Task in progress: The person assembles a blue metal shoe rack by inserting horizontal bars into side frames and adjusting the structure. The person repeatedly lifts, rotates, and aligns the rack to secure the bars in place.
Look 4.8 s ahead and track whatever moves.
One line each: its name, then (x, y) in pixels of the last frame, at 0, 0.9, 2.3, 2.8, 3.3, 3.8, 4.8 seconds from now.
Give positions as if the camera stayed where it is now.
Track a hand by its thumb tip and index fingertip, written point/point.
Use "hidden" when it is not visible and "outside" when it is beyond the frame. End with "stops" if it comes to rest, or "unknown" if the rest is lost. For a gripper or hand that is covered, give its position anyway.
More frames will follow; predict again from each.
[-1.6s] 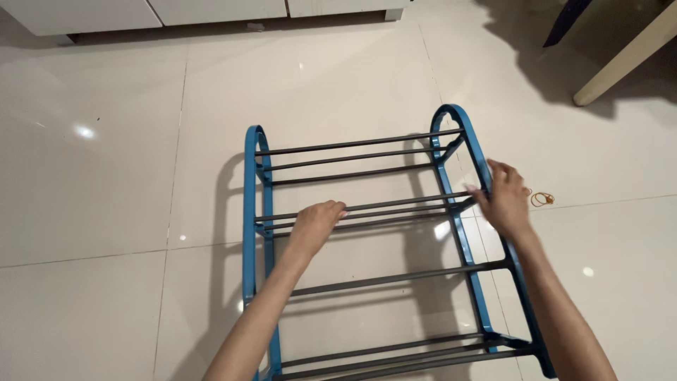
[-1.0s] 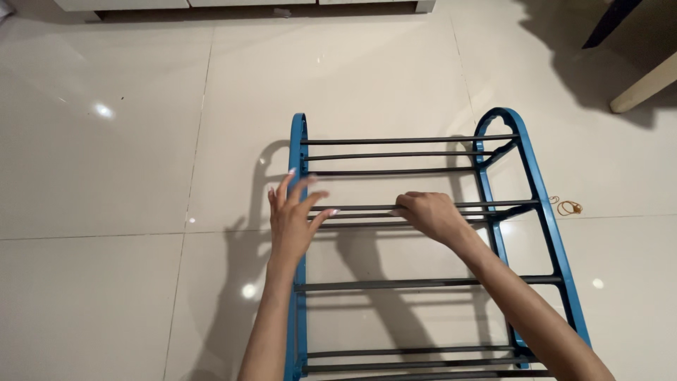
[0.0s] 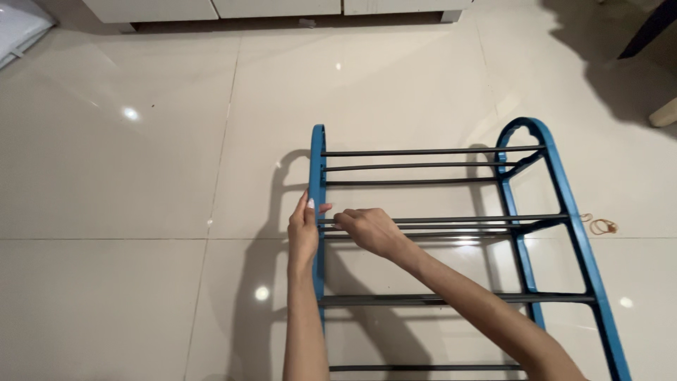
blue shoe rack with dark bars: (436, 284) (440, 304) (411, 303) (413, 299) (413, 296) (414, 297) (420, 305)
left hand: (310, 198)/(312, 184) (319, 190)/(310, 179) (303, 187)/(293, 175) (428, 195)/(425, 177) (497, 181)/(497, 182) (449, 188)/(444, 184) (320, 190)/(291, 188)
right hand: (343, 226)/(341, 222) (360, 195)/(363, 179) (487, 190)/(493, 165) (527, 190)/(540, 167) (526, 193)/(540, 170) (525, 189)/(537, 172) (520, 191)/(536, 194)

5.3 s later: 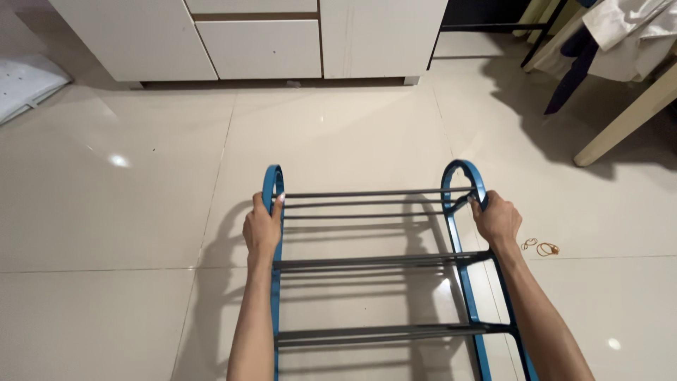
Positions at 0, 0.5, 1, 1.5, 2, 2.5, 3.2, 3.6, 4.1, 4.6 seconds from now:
blue shoe rack with dark bars: (383, 305) (384, 266) (383, 228) (389, 240) (394, 250) (392, 246) (402, 277) (406, 271) (402, 267) (402, 263)
left hand: (280, 196)/(265, 199) (248, 148)/(234, 144) (213, 194)/(202, 177) (218, 229)/(200, 207) (328, 218)/(328, 204) (332, 209)/(323, 232) (356, 245)/(345, 257) (356, 211)/(345, 181) (354, 213)/(351, 186) (373, 208)/(368, 194)
right hand: (471, 199)/(485, 203) (514, 144)/(527, 151) (577, 157)/(589, 162) (574, 190)/(586, 197) (562, 199)/(586, 184) (515, 205)/(510, 214) (460, 224)/(470, 249) (403, 206)/(419, 195) (431, 210)/(438, 186) (433, 209)/(442, 186)

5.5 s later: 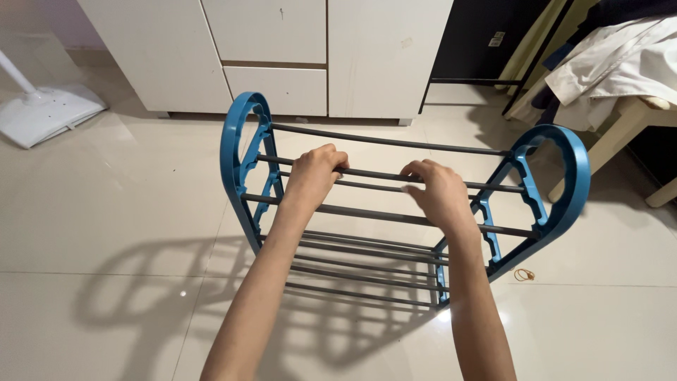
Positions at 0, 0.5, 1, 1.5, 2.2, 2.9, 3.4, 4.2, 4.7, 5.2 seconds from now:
blue shoe rack with dark bars: (372, 231) (377, 231) (376, 231) (377, 232) (375, 229) (370, 225) (370, 238) (365, 254) (362, 250) (366, 231)
left hand: (339, 172)/(343, 168) (337, 171)/(342, 167) (342, 171)/(342, 175) (341, 172)/(344, 176) (322, 165)/(325, 160) (258, 120)/(240, 94) (250, 115)/(247, 96) (249, 121)/(244, 95) (247, 125)/(236, 100) (244, 134)/(226, 102)
right hand: (402, 189)/(403, 175) (398, 182)/(409, 179) (393, 182)/(390, 171) (391, 182)/(391, 174) (387, 177)/(398, 171) (313, 169)/(322, 161) (306, 166)/(290, 149) (297, 165)/(302, 164) (293, 152)/(303, 163) (295, 162)/(280, 146)

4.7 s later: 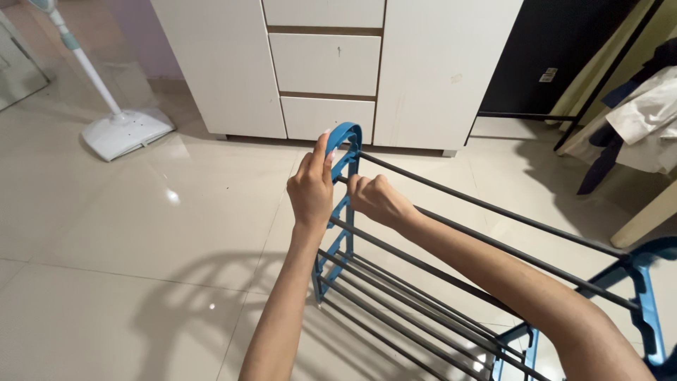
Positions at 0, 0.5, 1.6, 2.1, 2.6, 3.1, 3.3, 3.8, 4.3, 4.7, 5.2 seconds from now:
blue shoe rack with dark bars: (434, 286) (437, 267) (430, 245) (431, 242) (433, 235) (429, 234) (431, 233) (432, 234) (450, 239) (445, 241) (436, 243)
left hand: (330, 155)/(324, 133) (325, 163)/(315, 134) (445, 216)/(424, 231) (515, 227)/(494, 227) (556, 220)/(562, 217) (555, 222)/(559, 223) (564, 225)/(553, 223) (563, 227)/(552, 227) (563, 237)/(544, 229) (571, 244)/(546, 238) (541, 201)/(550, 197)
right hand: (365, 182)/(374, 193) (365, 192)/(353, 175) (470, 227)/(490, 210) (534, 217)/(603, 180) (591, 226)/(589, 204) (599, 212)/(574, 217) (596, 209)/(575, 217) (601, 210)/(585, 228) (627, 207)/(605, 214) (644, 210)/(606, 210) (602, 226)/(601, 208)

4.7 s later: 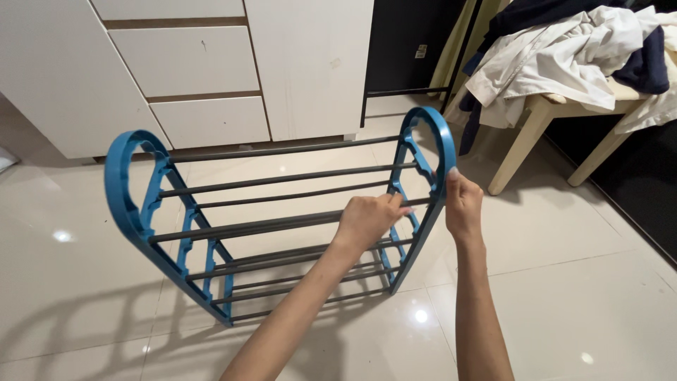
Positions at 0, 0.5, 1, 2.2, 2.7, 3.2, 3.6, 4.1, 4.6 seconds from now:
blue shoe rack with dark bars: (305, 231) (302, 234) (301, 237) (301, 236) (302, 249) (302, 248) (300, 257) (290, 245) (281, 244)
left hand: (410, 209)/(392, 208) (387, 174)/(395, 169) (388, 179)/(401, 173) (353, 195)/(353, 178) (299, 241)/(281, 236) (294, 241)/(273, 238) (286, 242)/(266, 236) (280, 196)/(276, 186) (419, 225)/(398, 169)
right hand: (450, 167)/(433, 172) (431, 187)/(431, 171) (429, 184)/(433, 167) (433, 179)/(436, 161) (377, 197)/(402, 180) (328, 226)/(347, 229) (444, 177)/(453, 172) (417, 187)/(403, 197) (435, 151)/(421, 144)

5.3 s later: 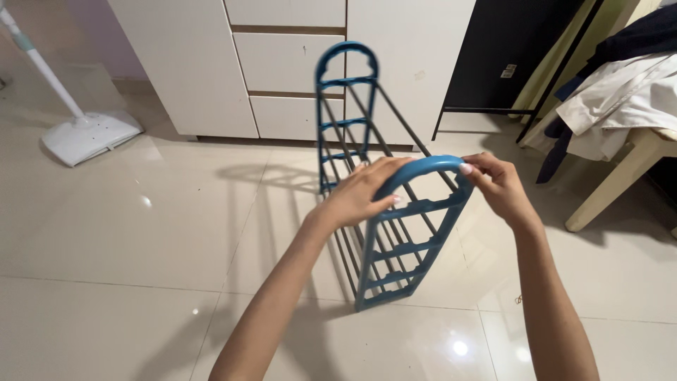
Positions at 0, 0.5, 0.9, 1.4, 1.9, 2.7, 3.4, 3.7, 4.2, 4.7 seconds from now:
blue shoe rack with dark bars: (376, 188) (385, 174) (378, 175) (379, 184) (386, 200) (393, 221) (389, 220) (379, 222) (389, 217) (380, 213)
left hand: (401, 204)/(414, 157) (376, 175)/(376, 141) (392, 160)/(368, 157) (363, 164)/(350, 152) (329, 165)/(325, 150) (356, 185)/(351, 183) (378, 210)/(358, 205) (429, 216)/(414, 209) (486, 217)/(474, 212) (477, 218)/(468, 210)
right hand: (462, 167)/(457, 166) (402, 175)/(412, 176) (398, 192)/(398, 188) (398, 194)/(404, 173) (363, 200)/(383, 192) (398, 207)/(423, 211) (442, 213)/(460, 213) (443, 211)/(447, 205) (558, 183)/(512, 176) (535, 182)/(505, 190)

